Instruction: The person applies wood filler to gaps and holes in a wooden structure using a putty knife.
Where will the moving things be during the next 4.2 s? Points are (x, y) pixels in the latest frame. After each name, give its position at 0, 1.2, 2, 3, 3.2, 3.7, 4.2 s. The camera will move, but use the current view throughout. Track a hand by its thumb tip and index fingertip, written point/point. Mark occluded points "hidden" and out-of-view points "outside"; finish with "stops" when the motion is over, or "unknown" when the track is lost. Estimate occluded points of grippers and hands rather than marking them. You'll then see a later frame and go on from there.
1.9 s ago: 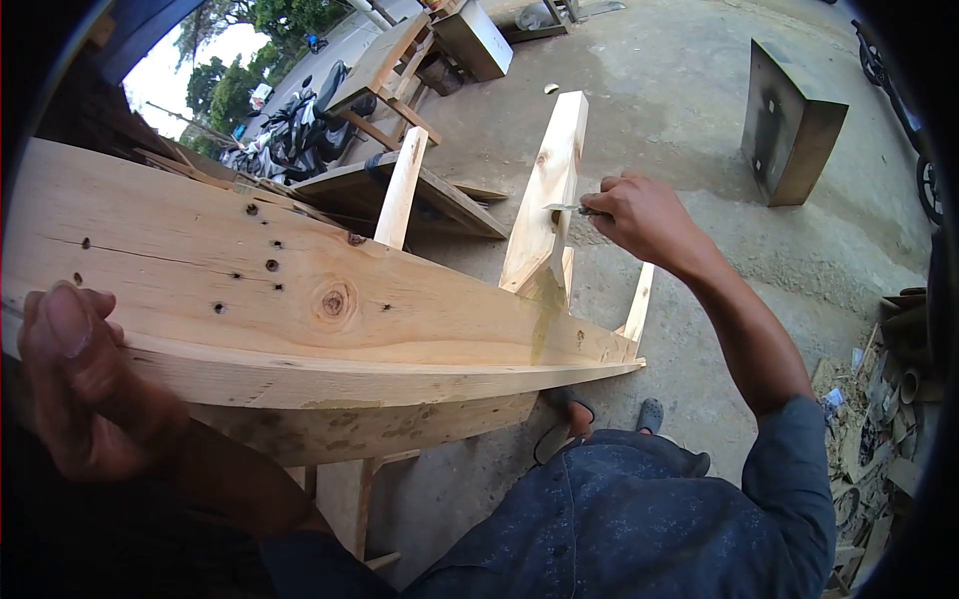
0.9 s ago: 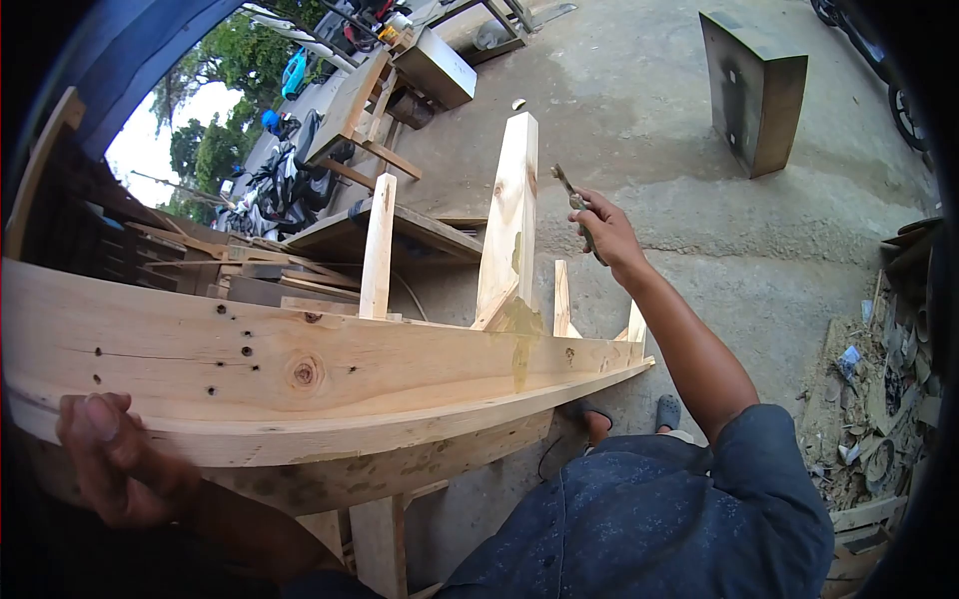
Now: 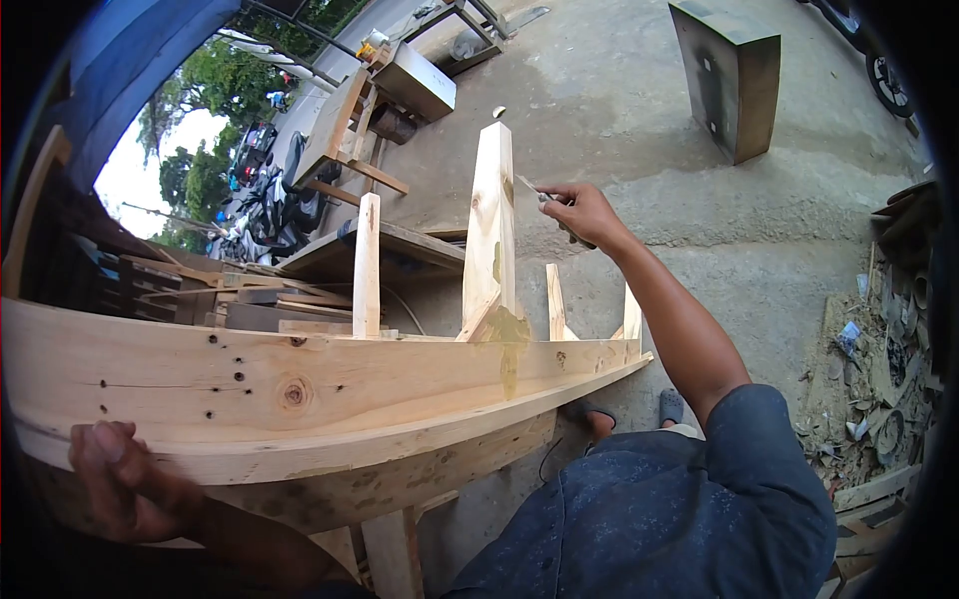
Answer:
putty knife with green handle: (551, 202) (506, 242) (509, 271) (282, 357) (281, 348) (311, 395) (281, 414)
left hand: (103, 428)/(101, 407) (104, 416)/(117, 416) (108, 415)/(113, 420) (108, 415)/(120, 439) (106, 412)/(121, 441) (102, 412)/(121, 446) (116, 403)/(128, 446)
right hand: (542, 216)/(537, 202) (523, 249)/(513, 240) (519, 276)/(509, 268) (320, 355)/(254, 364) (326, 345)/(262, 357) (366, 414)/(295, 399) (338, 431)/(271, 423)

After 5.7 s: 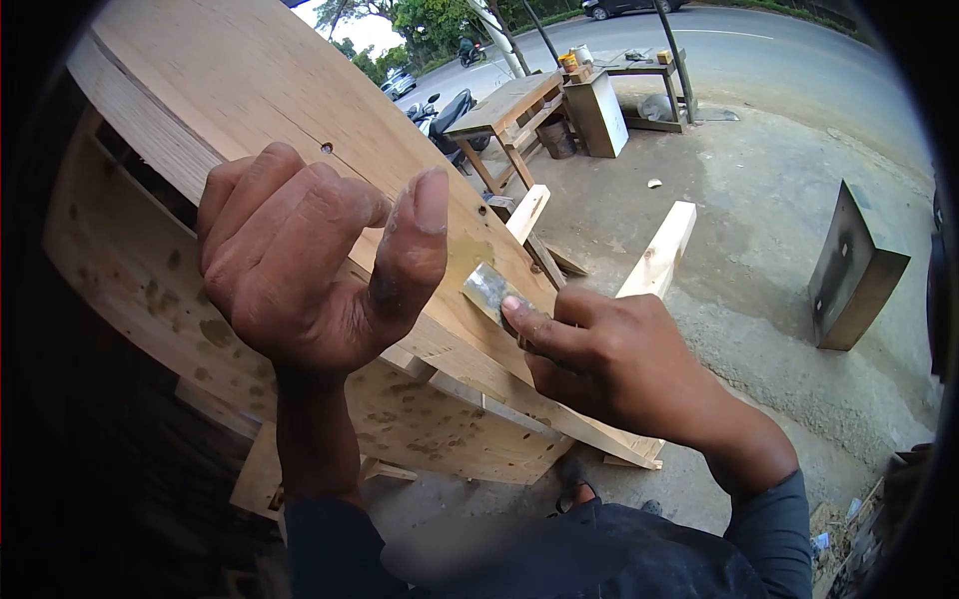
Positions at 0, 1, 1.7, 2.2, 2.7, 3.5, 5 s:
putty knife with green handle: (517, 314) (519, 320) (505, 287) (514, 317) (480, 311) (520, 316) (583, 531)
left hand: (430, 177)/(372, 229) (430, 180)/(372, 233) (426, 181)/(374, 228) (429, 185)/(374, 233) (406, 188)/(370, 218) (437, 182)/(368, 238) (456, 350)/(338, 269)
right hand: (545, 365)/(504, 312) (549, 360)/(508, 313) (538, 334)/(495, 277) (542, 371)/(516, 312) (508, 362)/(478, 302) (551, 355)/(512, 314) (587, 551)/(596, 502)

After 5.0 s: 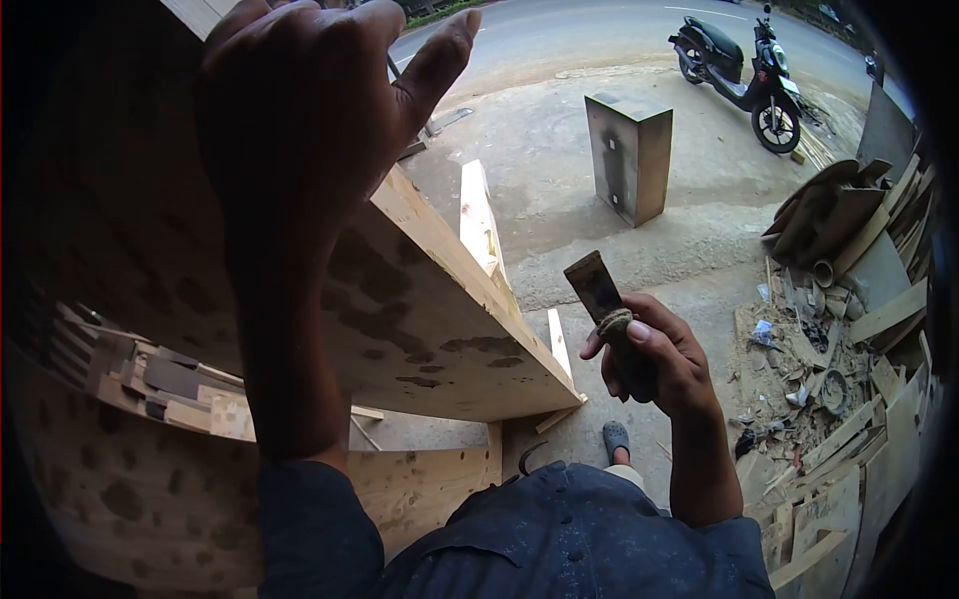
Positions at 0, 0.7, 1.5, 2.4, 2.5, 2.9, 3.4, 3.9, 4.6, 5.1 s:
putty knife with green handle: (614, 325) (680, 506) hidden outside (785, 560) (653, 335) (590, 309) (566, 342) (549, 339) (553, 338)
left hand: (493, 41)/(352, 73) (475, 35)/(368, 56) (392, 37)/(285, 95) (474, 18)/(366, 57) (412, 10)/(326, 36) (454, 30)/(365, 103) (307, 59)/(268, 82) (221, 55)/(192, 79) (283, 25)/(274, 67) (293, 25)/(275, 74)
right hand: (636, 326)/(597, 300) (678, 526)/(680, 487) outside outside/(782, 591) (777, 576)/(793, 542) (653, 349)/(645, 335) (587, 298)/(593, 318) (564, 339)/(569, 348) (547, 335)/(562, 345) (552, 336)/(567, 344)

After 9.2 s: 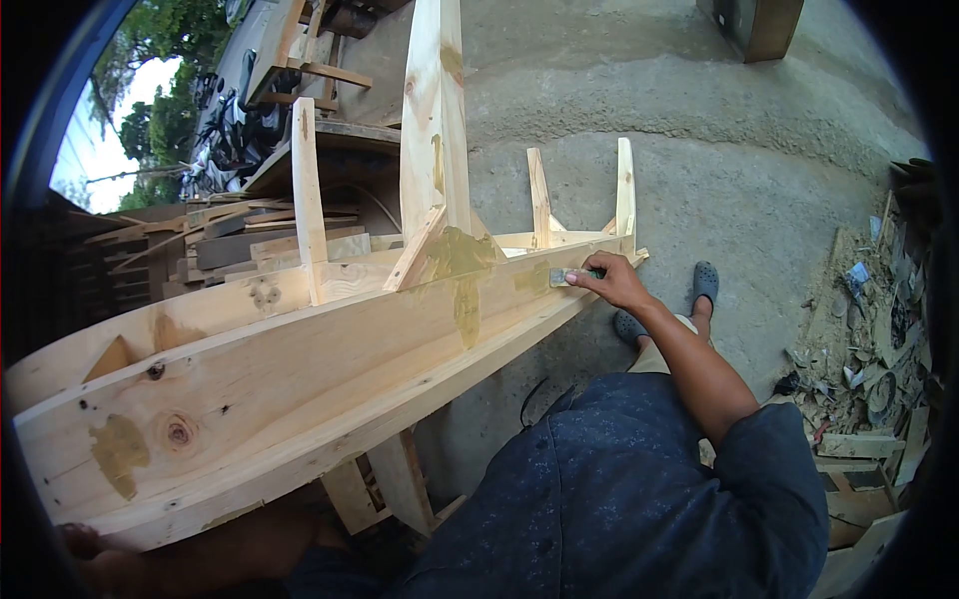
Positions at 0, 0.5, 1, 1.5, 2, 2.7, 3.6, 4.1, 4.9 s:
putty knife with green handle: (574, 277) (578, 270) (585, 270) (589, 269) (576, 272) (623, 274) (578, 175) (230, 382) (259, 416)
right hand: (567, 278)/(586, 280) (572, 273)/(590, 276) (579, 271)/(596, 276) (584, 272)/(603, 276) (569, 273)/(591, 276) (618, 281)/(638, 284) (588, 191)/(568, 173) (275, 333)/(208, 407) (333, 429)/(237, 430)

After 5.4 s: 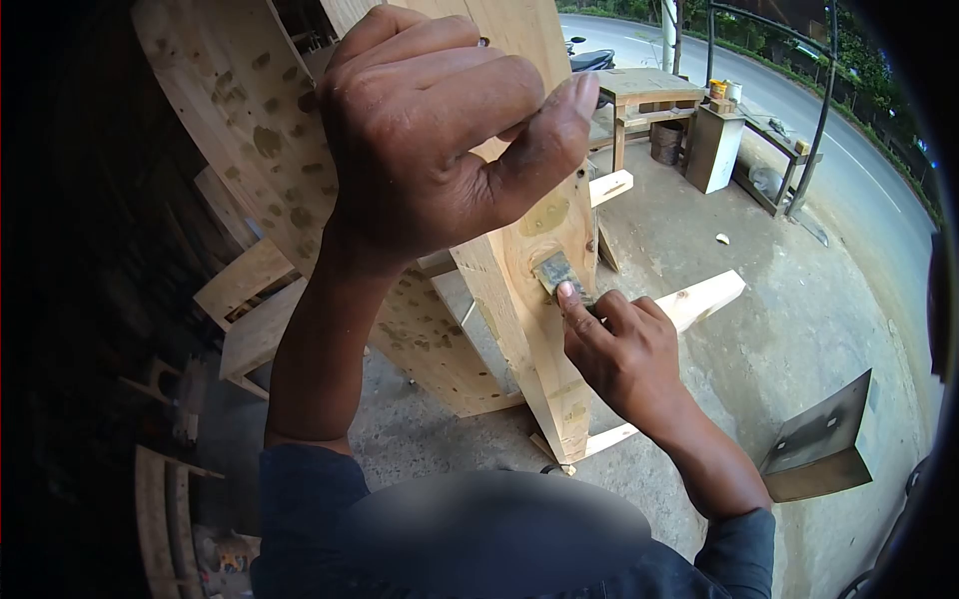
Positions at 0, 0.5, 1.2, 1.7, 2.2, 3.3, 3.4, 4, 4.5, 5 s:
putty knife with green handle: (571, 294) (597, 329) (600, 304) (613, 315) (615, 355) (627, 336) (630, 335) (623, 312) (621, 299) (593, 306)
right hand: (579, 341)/(565, 289) (597, 366)/(592, 320) (588, 333)/(597, 295) (598, 340)/(613, 301) (601, 358)/(614, 317) (626, 358)/(624, 329) (632, 353)/(630, 322) (625, 311)/(614, 280) (614, 305)/(607, 274) (569, 334)/(596, 291)

